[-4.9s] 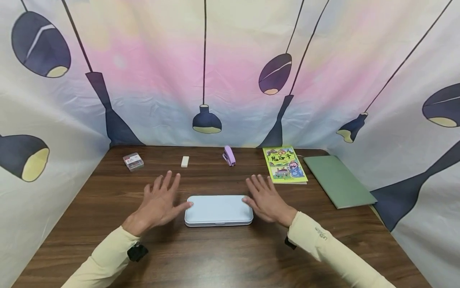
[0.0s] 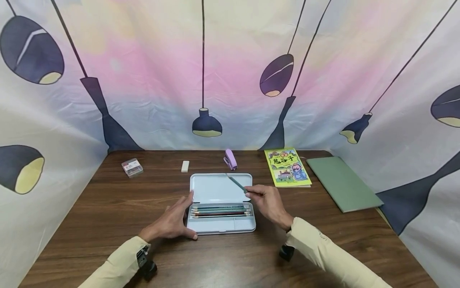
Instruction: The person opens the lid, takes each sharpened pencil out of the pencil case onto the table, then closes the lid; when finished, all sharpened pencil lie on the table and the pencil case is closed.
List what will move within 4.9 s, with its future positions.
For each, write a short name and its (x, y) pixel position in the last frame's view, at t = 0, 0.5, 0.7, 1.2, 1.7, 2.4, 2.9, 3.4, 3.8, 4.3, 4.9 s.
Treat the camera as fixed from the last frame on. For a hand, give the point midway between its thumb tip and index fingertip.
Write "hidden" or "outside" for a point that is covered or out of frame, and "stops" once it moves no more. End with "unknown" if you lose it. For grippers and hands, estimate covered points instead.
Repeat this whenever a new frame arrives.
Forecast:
green pencil: (238, 184) (249, 183) (265, 188) (285, 206) stops
teal pencil: hidden hidden hidden hidden hidden hidden hidden (217, 217) (219, 206) (233, 194) (260, 191)
right hand: (239, 193) (253, 192) (268, 196) (295, 209) (284, 206) (232, 207) (230, 217) (232, 215) (235, 207) (246, 201) (271, 201)

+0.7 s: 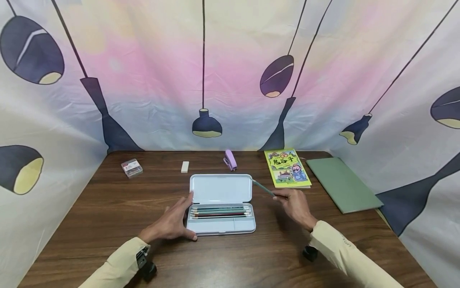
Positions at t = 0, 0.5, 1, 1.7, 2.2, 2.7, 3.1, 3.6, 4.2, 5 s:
green pencil: (265, 189) (286, 207) stops
teal pencil: hidden hidden hidden hidden hidden (218, 218) (219, 207) (234, 195) (260, 192) (287, 203)
right hand: (268, 196) (295, 210) (284, 206) (232, 208) (230, 217) (232, 215) (235, 208) (246, 202) (271, 202) (294, 214)

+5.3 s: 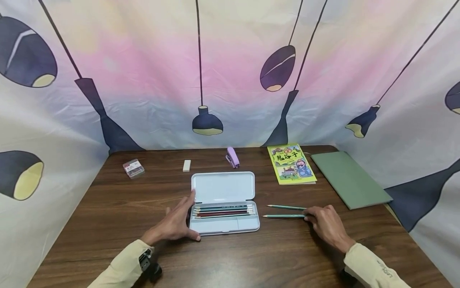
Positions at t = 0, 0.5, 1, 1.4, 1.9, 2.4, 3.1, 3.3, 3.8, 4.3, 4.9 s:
black pencil: hidden hidden hidden hidden hidden hidden hidden hidden (211, 216) (216, 213) (227, 201)
right hand: (300, 216) (299, 217) (281, 205) (256, 198) (238, 214) (236, 215) (236, 215) (236, 216) (237, 216) (239, 209) (251, 201)

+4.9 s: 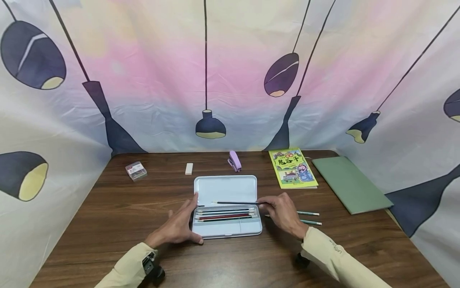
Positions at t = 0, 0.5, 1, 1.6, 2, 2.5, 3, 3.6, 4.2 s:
black pencil: (239, 202) (267, 198) (287, 204) (292, 224) stops
right hand: (254, 204) (280, 202) (301, 213) (305, 229) (306, 227) (303, 225) (276, 207) (243, 211) (239, 219)

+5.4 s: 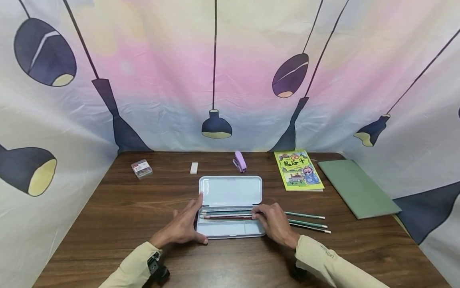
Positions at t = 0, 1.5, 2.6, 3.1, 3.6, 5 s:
dark gray patterned pencil: (230, 216) (305, 198) (304, 227) (300, 228) stops
right hand: (246, 216) (314, 208) (317, 235) (309, 221) (266, 206) (240, 221)

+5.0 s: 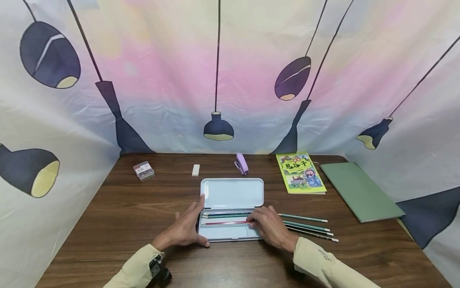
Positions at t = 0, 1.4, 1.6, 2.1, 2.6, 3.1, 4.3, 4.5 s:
red pencil: (230, 223) (258, 200) (269, 200) (298, 206) (302, 225) (302, 230) stops
right hand: (242, 224) (272, 205) (285, 206) (313, 214) (318, 232) (317, 239) (303, 210) (288, 203)

